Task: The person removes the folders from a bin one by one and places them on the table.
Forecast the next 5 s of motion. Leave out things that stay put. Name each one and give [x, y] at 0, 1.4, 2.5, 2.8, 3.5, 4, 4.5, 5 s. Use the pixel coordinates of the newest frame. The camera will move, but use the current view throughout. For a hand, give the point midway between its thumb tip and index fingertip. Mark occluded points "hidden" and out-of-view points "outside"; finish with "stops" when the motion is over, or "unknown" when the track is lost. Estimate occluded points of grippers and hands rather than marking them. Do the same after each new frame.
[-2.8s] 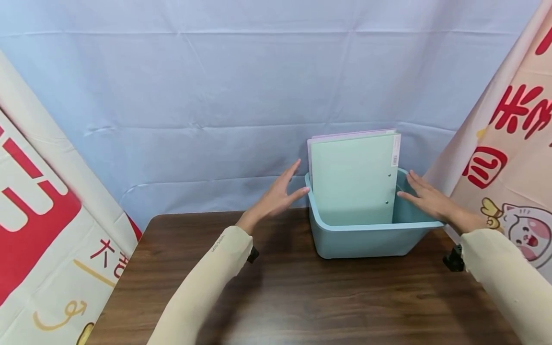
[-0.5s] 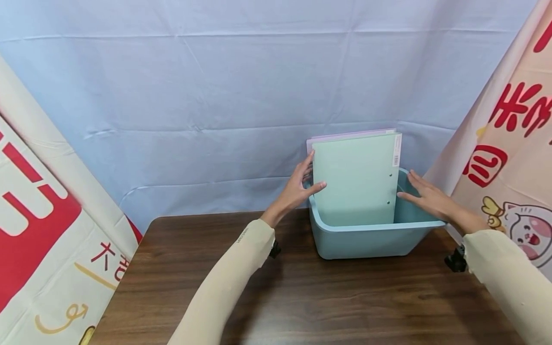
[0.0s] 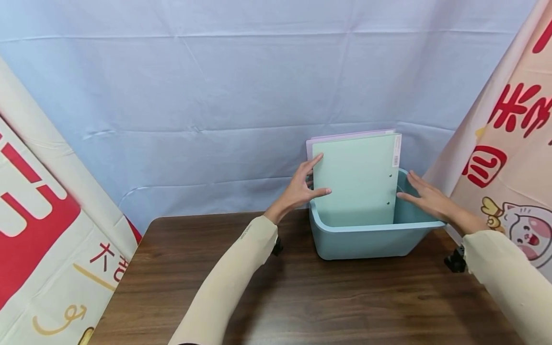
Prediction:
mint green folder: [354, 180] [358, 182] [355, 183] [355, 182] [352, 178] [351, 172] [346, 165] [340, 159]
left hand: [333, 172] [342, 173] [340, 171] [340, 171] [334, 165] [331, 159] [326, 155] [316, 151]

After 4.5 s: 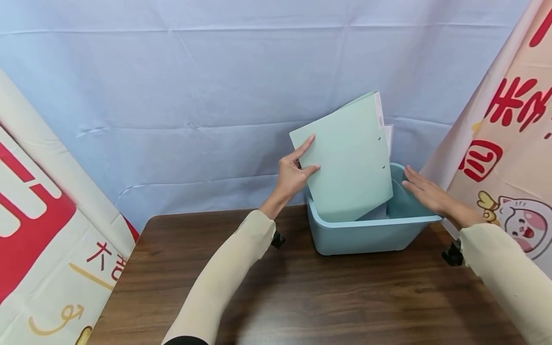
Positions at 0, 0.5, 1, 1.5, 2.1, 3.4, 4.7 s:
mint green folder: [344, 161] [338, 155] [335, 151] [329, 148] [322, 143] [300, 127] [263, 133]
left hand: [323, 151] [314, 148] [307, 147] [297, 146] [287, 143] [258, 136] [222, 144]

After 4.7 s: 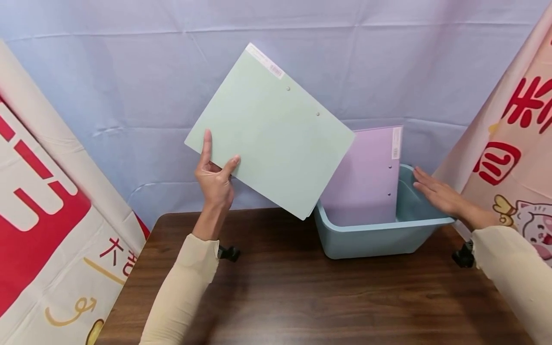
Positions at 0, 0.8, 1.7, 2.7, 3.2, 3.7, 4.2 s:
mint green folder: [271, 133] [250, 144] [227, 160] [218, 183] [211, 195] [202, 210] [194, 220]
left hand: [230, 144] [210, 151] [191, 161] [185, 171] [179, 176] [175, 182] [168, 187]

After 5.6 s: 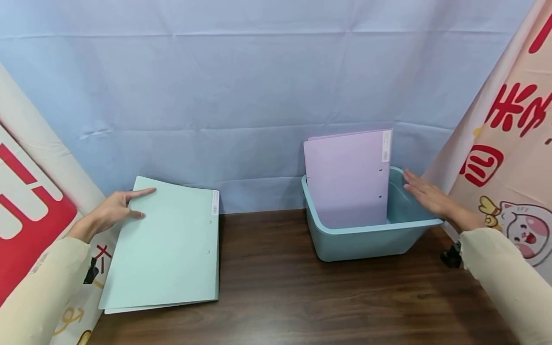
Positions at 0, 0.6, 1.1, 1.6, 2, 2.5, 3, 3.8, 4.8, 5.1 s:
mint green folder: [165, 245] [160, 250] [157, 254] [159, 254] [159, 256] [161, 258] [162, 259] [166, 264] stops
left hand: [157, 202] [154, 208] [153, 212] [155, 213] [153, 216] [152, 215] [149, 216] [150, 217] [167, 201] [171, 197]

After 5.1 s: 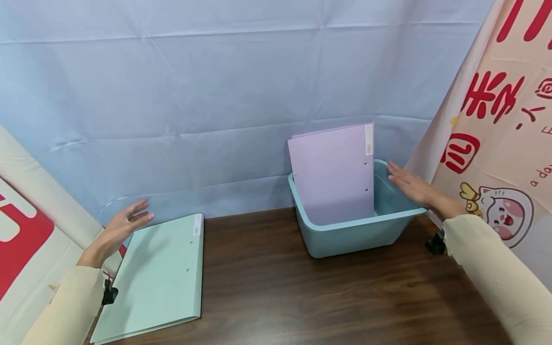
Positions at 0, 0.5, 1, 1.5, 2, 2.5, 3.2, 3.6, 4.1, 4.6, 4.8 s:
left hand: [156, 208] [169, 205] [179, 202] [186, 199] [192, 198] [201, 197] [214, 196] [222, 194] [230, 191] [239, 189] [242, 188]

